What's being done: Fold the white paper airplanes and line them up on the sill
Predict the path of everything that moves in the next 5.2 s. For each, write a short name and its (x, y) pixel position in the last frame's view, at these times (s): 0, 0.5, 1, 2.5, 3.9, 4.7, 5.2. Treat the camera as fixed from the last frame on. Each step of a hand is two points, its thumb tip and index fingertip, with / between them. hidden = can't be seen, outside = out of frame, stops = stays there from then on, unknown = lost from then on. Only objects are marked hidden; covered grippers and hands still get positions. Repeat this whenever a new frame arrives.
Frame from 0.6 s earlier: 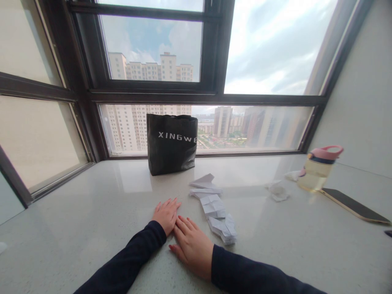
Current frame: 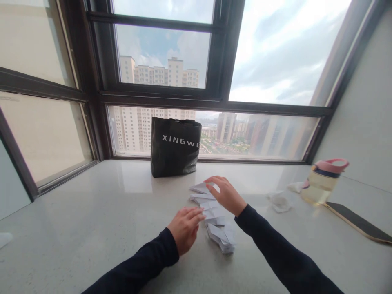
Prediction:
pile of folded white papers: (213, 217) (208, 212) (182, 229) (180, 233) (184, 227) (182, 225) (182, 223)
left hand: (196, 230)/(208, 221) (218, 243)/(223, 231) (168, 199)/(169, 194) (165, 199)/(162, 191) (172, 210)/(170, 194) (171, 210)/(175, 199) (175, 210)/(176, 192)
right hand: (206, 187)/(203, 185) (204, 205)/(203, 196) (195, 204)/(189, 202) (200, 198)/(192, 196) (197, 207)/(189, 199) (182, 228)/(184, 202) (192, 207)/(189, 190)

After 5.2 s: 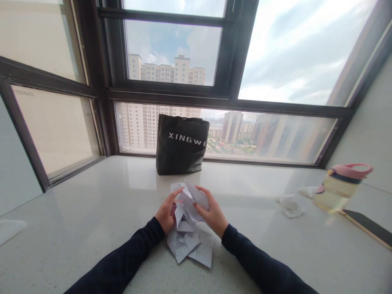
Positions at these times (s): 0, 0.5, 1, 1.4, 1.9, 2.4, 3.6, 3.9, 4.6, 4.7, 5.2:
pile of folded white papers: (188, 222) (188, 226) (188, 229) (187, 204) (197, 237) (194, 239) (190, 226) (193, 230) (189, 231) stops
left hand: (180, 209)/(182, 190) (171, 202)/(174, 193) (184, 216)/(183, 190) (178, 202)/(175, 186) (180, 214)/(186, 197) (179, 216)/(181, 194) (167, 202)/(172, 194) (186, 217)/(186, 200) (175, 202)/(177, 193) (175, 201)/(177, 193) (170, 199)/(166, 182)
right hand: (198, 206)/(196, 189) (198, 206)/(201, 196) (191, 218)/(187, 195) (202, 198)/(201, 184) (195, 204)/(194, 199) (228, 280)/(195, 216) (205, 205)/(212, 182) (204, 213)/(210, 187) (201, 202)/(199, 194) (200, 197)/(198, 193) (174, 191)/(174, 191)

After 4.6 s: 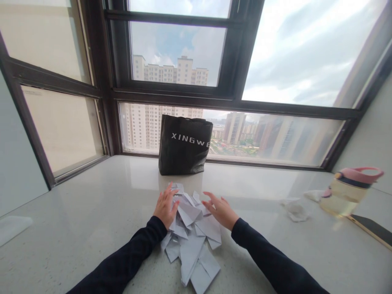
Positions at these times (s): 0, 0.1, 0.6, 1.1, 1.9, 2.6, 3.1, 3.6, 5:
pile of folded white papers: (192, 233) (191, 233) (190, 234) (191, 233) (177, 212) (160, 206) (161, 210) (145, 210) (145, 212)
left hand: (177, 202)/(180, 193) (177, 202)/(180, 194) (173, 199)/(169, 182) (176, 203)/(181, 189) (210, 252)/(214, 230) (194, 220)/(189, 220) (205, 238)/(202, 222) (176, 212)/(175, 210) (199, 236)/(200, 219)
right hand: (204, 204)/(202, 196) (203, 199)/(201, 194) (176, 192)/(176, 191) (210, 205)/(205, 203) (209, 209)/(207, 200) (182, 189)/(175, 192) (191, 181)/(183, 186) unknown

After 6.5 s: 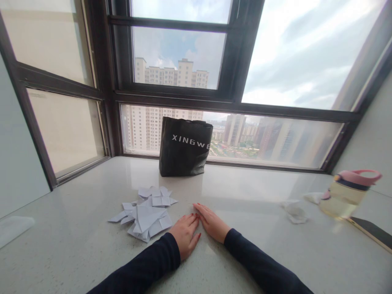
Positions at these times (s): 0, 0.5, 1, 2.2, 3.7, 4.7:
right hand: (200, 216)/(192, 208) (200, 216)/(191, 208) (200, 216)/(191, 207) (200, 217)/(192, 207) (207, 203)/(200, 201) (208, 206)/(204, 202)

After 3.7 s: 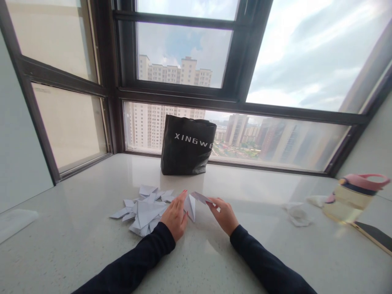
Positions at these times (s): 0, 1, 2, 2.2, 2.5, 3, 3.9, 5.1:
cross-creased folded white paper: (202, 198) (207, 197) stops
white paper airplane: (148, 212) (148, 212) (146, 209) (158, 195) (215, 203) (216, 219) (217, 218) (211, 215)
white paper airplane: (190, 207) (191, 205) (189, 204) (189, 204) (189, 204) (189, 204) (189, 207) (223, 205)
left hand: (185, 216)/(188, 195) (192, 226)/(195, 213) unknown
right hand: (209, 203)/(202, 200) (209, 205)/(206, 202) (152, 216)/(149, 205) (167, 197)/(166, 196) (215, 203)/(219, 190) (220, 218)/(218, 205) (220, 211)/(213, 208) (226, 202)/(226, 209)

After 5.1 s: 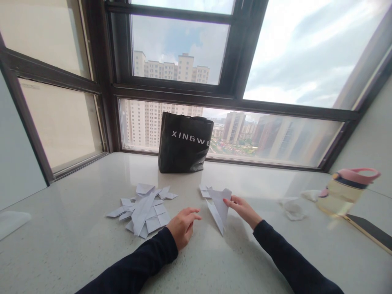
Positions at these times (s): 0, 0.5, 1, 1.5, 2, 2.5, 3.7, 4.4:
white paper airplane: (220, 202) (215, 213) (218, 214) (217, 217) (214, 208) stops
long folded white paper: (141, 212) (141, 212) (141, 212) (141, 212) (141, 211) (170, 195) (225, 251) (219, 241)
left hand: (189, 225)/(202, 222) (195, 231)/(204, 223) (223, 270)/(227, 243) (224, 269)/(226, 240) (219, 247)/(220, 231) (222, 269)/(224, 241) (216, 254)/(222, 228) (217, 237)/(220, 220)
right hand: (223, 199)/(223, 205) (217, 211)/(223, 216) (217, 212)/(222, 216) (216, 208)/(216, 196) (132, 243)/(143, 225) (180, 193)/(175, 196) (240, 233)/(236, 227) (233, 226)/(226, 217)

